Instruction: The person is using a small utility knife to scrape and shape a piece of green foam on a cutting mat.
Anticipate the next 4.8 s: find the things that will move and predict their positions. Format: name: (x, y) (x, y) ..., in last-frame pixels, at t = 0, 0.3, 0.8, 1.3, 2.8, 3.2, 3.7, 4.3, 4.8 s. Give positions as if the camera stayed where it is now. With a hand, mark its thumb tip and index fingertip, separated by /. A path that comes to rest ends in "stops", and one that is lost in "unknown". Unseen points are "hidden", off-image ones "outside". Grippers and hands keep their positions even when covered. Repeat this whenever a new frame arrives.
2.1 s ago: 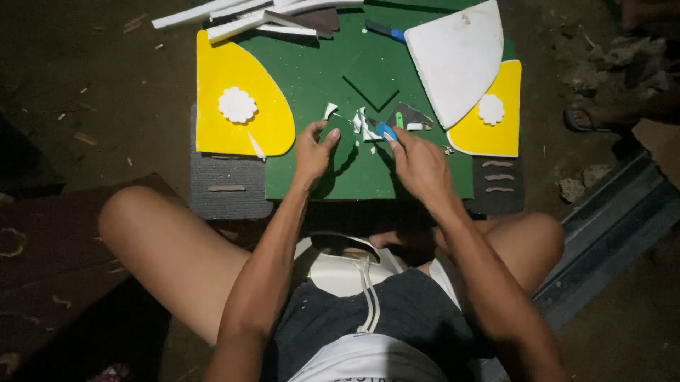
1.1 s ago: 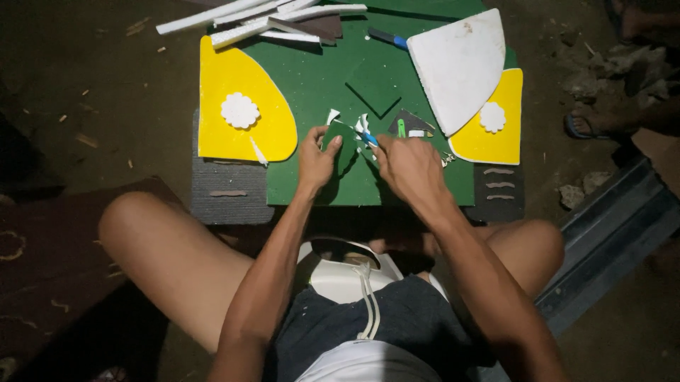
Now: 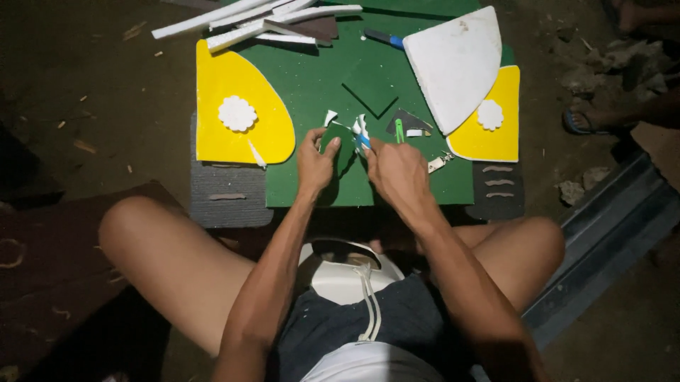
right hand: (371, 154)/(369, 150) (365, 154)/(365, 153) (372, 151)/(369, 144) (370, 152)/(372, 156) (371, 148)/(367, 146) (372, 144)/(366, 141) (367, 142)/(367, 142) (380, 142)/(385, 153) (389, 151)/(378, 155)

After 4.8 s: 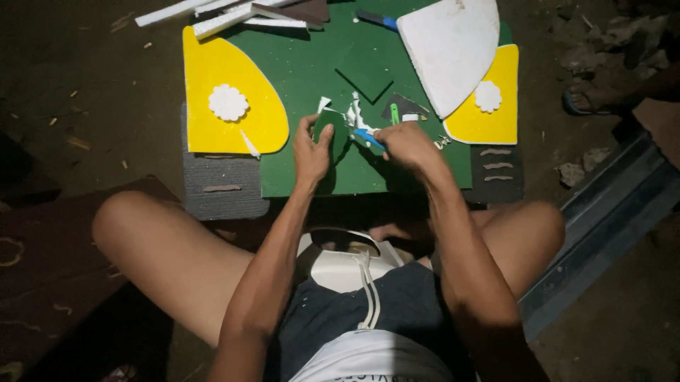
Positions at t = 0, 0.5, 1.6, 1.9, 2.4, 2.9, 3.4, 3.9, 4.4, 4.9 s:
blue utility knife: (369, 138) (364, 143) (375, 108) (372, 114) (358, 124) (354, 125) (349, 124) (349, 127) (387, 99) (379, 114)
green scalloped foam piece: (333, 128) (331, 128) (345, 136) (335, 133) (333, 131) (333, 130) (332, 130) (330, 130) (331, 126) (345, 120)
left hand: (330, 126)/(321, 117) (329, 126)/(320, 117) (350, 134)/(342, 118) (331, 130)/(325, 122) (328, 128)/(322, 121) (327, 127)/(323, 118) (328, 130)/(324, 120) (327, 128)/(324, 120) (323, 122)/(319, 115) (332, 120)/(328, 118)
right hand: (385, 140)/(374, 144) (374, 143)/(367, 154) (363, 130)/(373, 114) (382, 129)/(381, 110) (367, 140)/(361, 120) (368, 141)/(358, 125) (364, 141)/(359, 138) (358, 140)/(354, 134) (388, 109)/(394, 102) (367, 128)/(384, 119)

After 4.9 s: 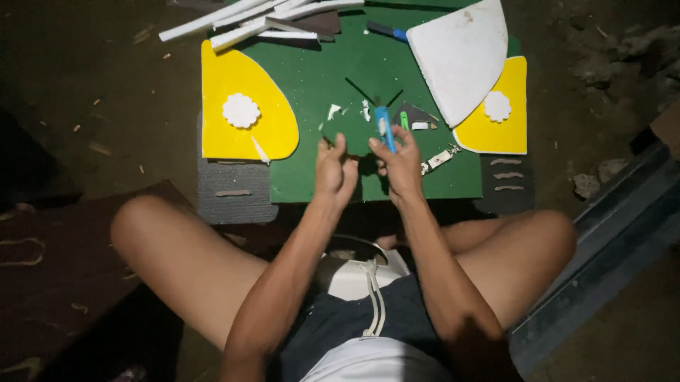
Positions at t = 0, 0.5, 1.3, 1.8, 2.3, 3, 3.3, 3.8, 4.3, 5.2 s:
blue utility knife: (385, 127) (394, 116) (357, 153) (387, 143) (410, 132) (393, 129) (398, 128) (382, 141) (371, 144) (364, 150)
green scalloped foam piece: (352, 133) (359, 135) (338, 131) (344, 135) (361, 132) (356, 152) (346, 139) (334, 134) stops
left hand: (339, 133)/(335, 131) (344, 138)/(335, 122) (334, 139)/(332, 129) (334, 134)/(325, 124) (338, 136)/(334, 123) (331, 121)/(332, 122) (353, 154)/(344, 136) (335, 137)/(326, 127) stops
right hand: (373, 140)/(389, 132) (380, 134)/(399, 119) (368, 156)/(362, 156) (401, 150)/(391, 150) (392, 144)/(406, 137) (379, 145)/(395, 131) (391, 139)/(397, 128) (390, 158)/(387, 137) (378, 160)/(374, 141) (371, 166)/(368, 151)

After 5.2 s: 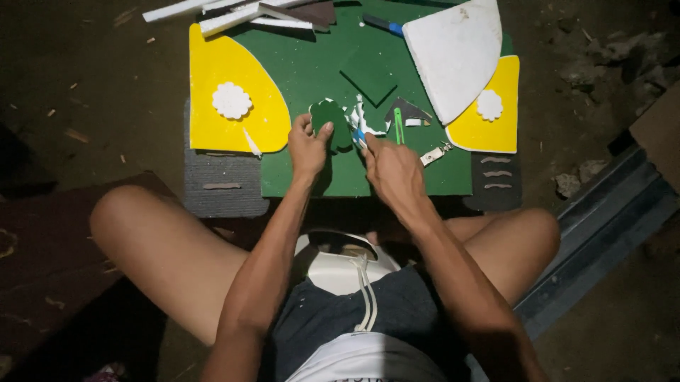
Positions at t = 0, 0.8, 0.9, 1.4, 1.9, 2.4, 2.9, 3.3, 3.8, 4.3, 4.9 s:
blue utility knife: (360, 138) (358, 142) (358, 143) (375, 142) (376, 117) (366, 148) (363, 148) (358, 136) (358, 144) (362, 134) (360, 136)
green scalloped foam piece: (328, 122) (330, 123) (329, 123) (326, 120) (341, 121) (317, 114) (321, 115) (325, 117) (309, 108) (316, 110) (321, 112)
left hand: (329, 124)/(318, 116) (329, 125)/(319, 116) (328, 125)/(318, 116) (327, 122)/(309, 116) (342, 118)/(316, 116) (315, 114)/(296, 109) (319, 116)/(309, 109) (339, 131)/(322, 116) (331, 119)/(297, 109) (328, 123)/(313, 112) (332, 123)/(317, 114)
right hand: (367, 154)/(364, 139) (363, 155)/(362, 144) (362, 156)/(362, 144) (382, 155)/(383, 144) (365, 127)/(374, 122) (372, 164)/(370, 148) (368, 165)/(365, 148) (361, 149)/(362, 146) (365, 160)/(365, 153) (368, 148)/(365, 133) (367, 148)/(364, 137)

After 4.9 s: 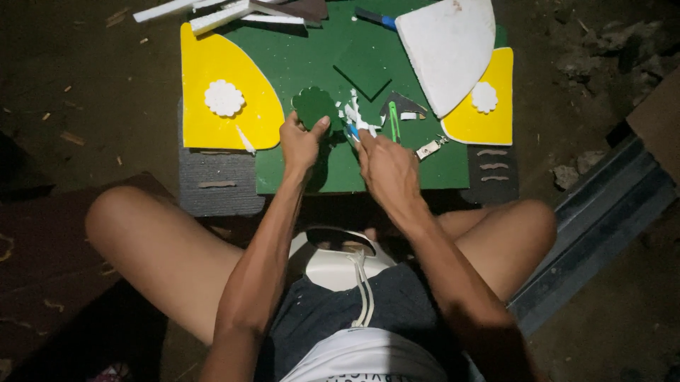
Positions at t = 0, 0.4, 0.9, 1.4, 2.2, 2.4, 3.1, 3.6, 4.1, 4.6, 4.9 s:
blue utility knife: (353, 133) (352, 133) (354, 137) (352, 138) (352, 139) (349, 133) (357, 156) (372, 149) (359, 138) (356, 139) (351, 136)
green scalloped foam piece: (314, 109) (314, 109) (317, 111) (316, 110) (316, 109) (316, 108) (309, 108) (299, 105) (320, 104) stops
left hand: (325, 121)/(311, 112) (324, 119)/(312, 111) (329, 120)/(314, 112) (328, 120)/(314, 113) (327, 116)/(314, 110) (327, 116)/(314, 110) (324, 107)/(310, 116) (315, 107)/(294, 106) (327, 118)/(313, 106) stops
right hand: (360, 145)/(357, 134) (358, 143)/(356, 136) (366, 145)/(361, 145) (366, 143)/(360, 144) (363, 145)/(358, 147) (360, 139)/(353, 142) (366, 149)/(362, 146) (379, 142)/(375, 140) (367, 152)/(366, 134) (361, 154)/(361, 138) (356, 150)/(356, 137)

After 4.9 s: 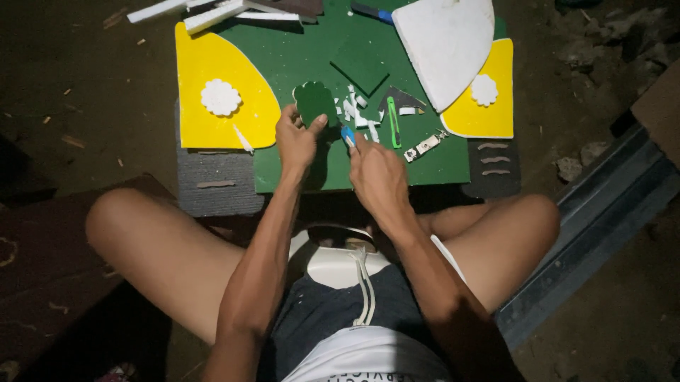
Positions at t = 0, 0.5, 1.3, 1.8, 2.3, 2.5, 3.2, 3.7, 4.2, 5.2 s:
blue utility knife: (348, 136) (352, 141) (352, 132) (350, 130) (359, 132) (357, 131) (351, 131) (385, 114) (379, 83) (387, 98)
green scalloped foam piece: (314, 104) (313, 103) (310, 106) (312, 109) (310, 110) (309, 111) (316, 111) (316, 106) (355, 115) (346, 115)
left hand: (323, 118)/(308, 108) (322, 114)/(306, 105) (319, 116)/(303, 103) (322, 116)/(306, 106) (320, 116)/(303, 107) (319, 116)/(303, 108) (325, 118)/(308, 111) (306, 109)/(307, 113) (355, 118)/(332, 113) (341, 121)/(325, 106)
right hand: (354, 150)/(354, 137) (355, 153)/(356, 142) (360, 147)/(359, 131) (359, 142)/(357, 129) (367, 144)/(366, 136) (366, 142)/(364, 136) (359, 139)/(354, 136) (376, 125)/(391, 121) (367, 109)/(383, 87) (371, 117)/(388, 104)

